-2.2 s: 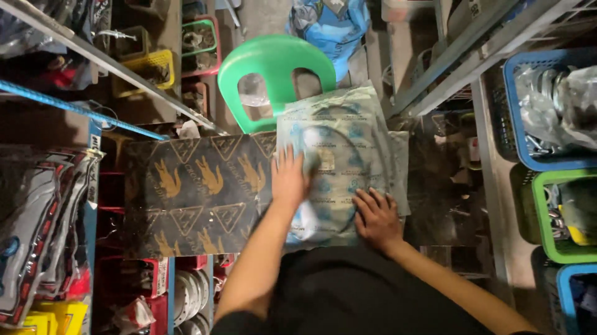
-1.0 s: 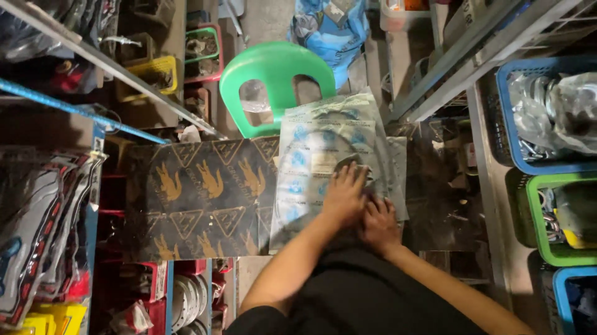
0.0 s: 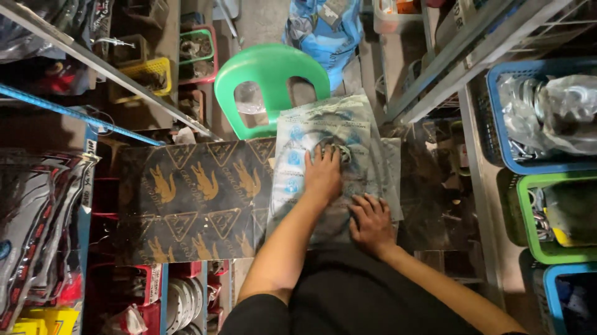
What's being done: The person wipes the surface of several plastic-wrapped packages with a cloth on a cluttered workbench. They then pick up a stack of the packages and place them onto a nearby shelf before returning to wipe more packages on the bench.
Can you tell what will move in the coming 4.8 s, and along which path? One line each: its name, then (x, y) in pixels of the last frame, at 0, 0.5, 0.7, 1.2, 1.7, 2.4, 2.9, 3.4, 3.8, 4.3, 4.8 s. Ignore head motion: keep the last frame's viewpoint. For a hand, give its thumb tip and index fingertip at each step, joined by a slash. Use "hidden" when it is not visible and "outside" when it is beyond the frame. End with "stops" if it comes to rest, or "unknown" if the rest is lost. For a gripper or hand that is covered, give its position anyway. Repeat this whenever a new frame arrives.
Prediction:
grey-green wiping cloth: (333, 153) (325, 176) (341, 161) (324, 172) (332, 164) (324, 179) (307, 162) (299, 160) (319, 170) (327, 180) (337, 179)
left hand: (336, 168)/(337, 150) (332, 197)/(334, 176) (346, 182)/(353, 162) (330, 190)/(329, 165) (337, 182)/(335, 157) (329, 196)/(326, 173) (314, 177)/(311, 152) (310, 176)/(305, 152) (325, 186)/(328, 167) (336, 204)/(337, 174) (341, 203)/(345, 175)

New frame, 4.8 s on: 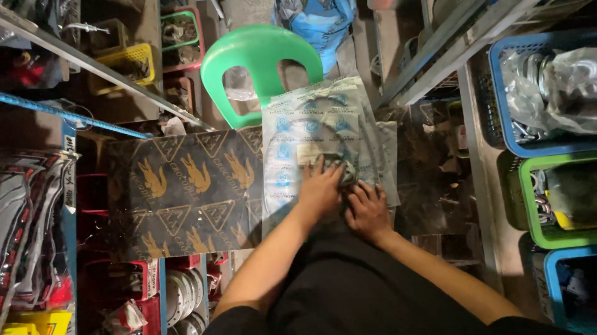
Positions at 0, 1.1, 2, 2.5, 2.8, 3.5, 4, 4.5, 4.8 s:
grey-green wiping cloth: (334, 170) (321, 156) (337, 159) (338, 161) (314, 153) (337, 158) (335, 164) (304, 152) (332, 182)
left hand: (338, 194)/(343, 165) (339, 174)/(331, 152) (353, 183)/(345, 155) (350, 185)/(344, 156) (325, 162)/(319, 146) (345, 169)/(345, 154) (344, 182)/(341, 160) (314, 168)/(305, 143) (339, 199)/(333, 176)

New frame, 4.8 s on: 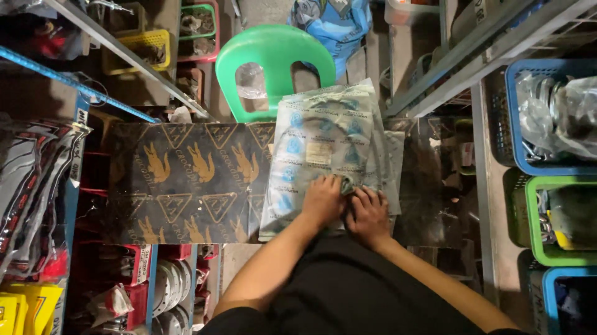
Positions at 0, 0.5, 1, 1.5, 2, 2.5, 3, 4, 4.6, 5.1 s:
grey-green wiping cloth: (338, 185) (329, 183) (337, 182) (328, 182) (319, 184) (309, 188) (306, 179) (307, 195) (296, 193) (286, 144)
left hand: (343, 203)/(339, 180) (339, 195)/(331, 177) (342, 186)/(339, 166) (347, 199)/(331, 176) (326, 197)/(318, 188) (322, 205)/(307, 188) (311, 194)/(302, 182) (307, 220)/(305, 213) (283, 231)/(279, 206) (284, 226)/(282, 204)
right hand: (350, 211)/(351, 198) (345, 212)/(354, 184) (328, 209)/(337, 181) (343, 187)/(339, 178) (301, 182)/(324, 175) (308, 188)/(317, 173) (309, 179)/(305, 190) (309, 198)/(306, 180) (286, 198)/(275, 184) (281, 143)/(279, 143)

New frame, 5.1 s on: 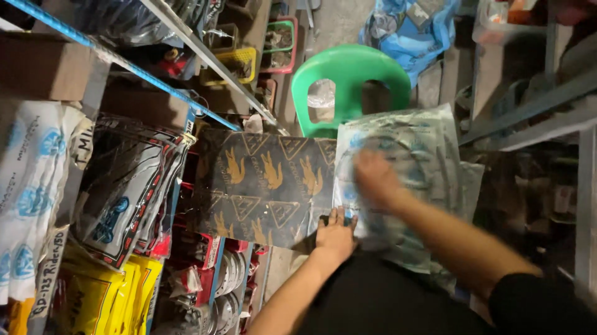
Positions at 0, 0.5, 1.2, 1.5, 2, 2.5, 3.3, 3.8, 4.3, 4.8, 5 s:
grey-green wiping cloth: (369, 165) (389, 138) (411, 215) (404, 192) (352, 193) (349, 163) (376, 168) (379, 210) (383, 215) (388, 218) (388, 219)
left hand: (358, 241)/(355, 219) (360, 239)/(354, 219) (363, 241)/(356, 214) (356, 236)/(358, 216) (351, 235)/(352, 222) (352, 237)/(357, 217) (355, 246)/(356, 224) (353, 235)/(345, 226) stops
right hand: (364, 162)/(363, 162) (379, 136)/(368, 129) (397, 228)/(397, 209) (388, 202)/(389, 183) (346, 202)/(346, 201) (340, 171)/(343, 172) (361, 179)/(361, 169) (364, 227)/(363, 215) (369, 226)/(364, 215) (374, 226)/(370, 214) (368, 225)/(366, 212)

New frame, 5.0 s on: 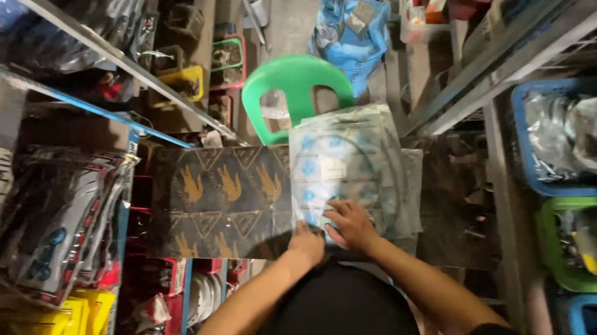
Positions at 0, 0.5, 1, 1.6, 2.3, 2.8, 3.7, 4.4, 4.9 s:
grey-green wiping cloth: (346, 219) (350, 221) (352, 206) (317, 150) (337, 238) (353, 232) (350, 238) (293, 220) (348, 157)
blue-printed plastic package with coiled cable: (337, 185) (335, 181) (324, 182) (318, 184) stops
left hand: (320, 240)/(317, 233) (317, 226)/(315, 230) (316, 212)/(327, 199) (319, 212)/(320, 208) (323, 206)/(320, 205) (314, 210)/(315, 201) (323, 199)/(319, 192) (313, 200)/(314, 185) (286, 241)/(299, 222)
right hand: (327, 227)/(324, 215) (344, 238)/(342, 208) (353, 219)/(350, 200) (314, 159)/(302, 153) (325, 244)/(324, 237) (343, 251)/(338, 236) (340, 250)/(342, 241) (286, 225)/(281, 224) (341, 169)/(339, 158)

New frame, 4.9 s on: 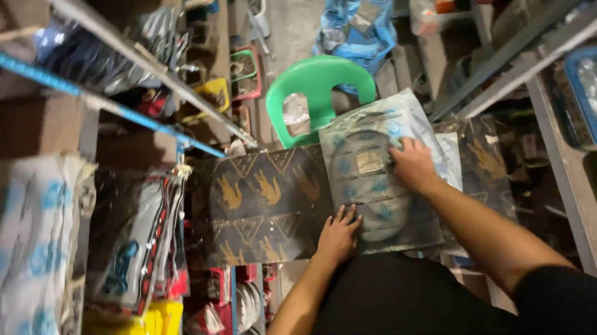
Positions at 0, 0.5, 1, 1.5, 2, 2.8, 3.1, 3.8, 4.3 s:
grey-green wiping cloth: (402, 151) (365, 210) (372, 150) (374, 161) (366, 181) (387, 194) (385, 193) (401, 178) (386, 175)
left hand: (353, 240)/(361, 219) (356, 244)/(352, 227) (358, 246)/(353, 227) (358, 246)/(354, 231) (361, 242)/(350, 224) (362, 234)/(345, 218) (369, 235)/(354, 212) (370, 223)/(364, 208) (376, 212)/(367, 211)
right hand: (395, 163)/(392, 153) (362, 222)/(360, 215) (364, 152)/(363, 151) (369, 167)/(365, 159) (368, 191)/(359, 184) (388, 203)/(375, 195) (387, 205)/(377, 199) (382, 194)/(377, 181) (380, 189)/(370, 181)

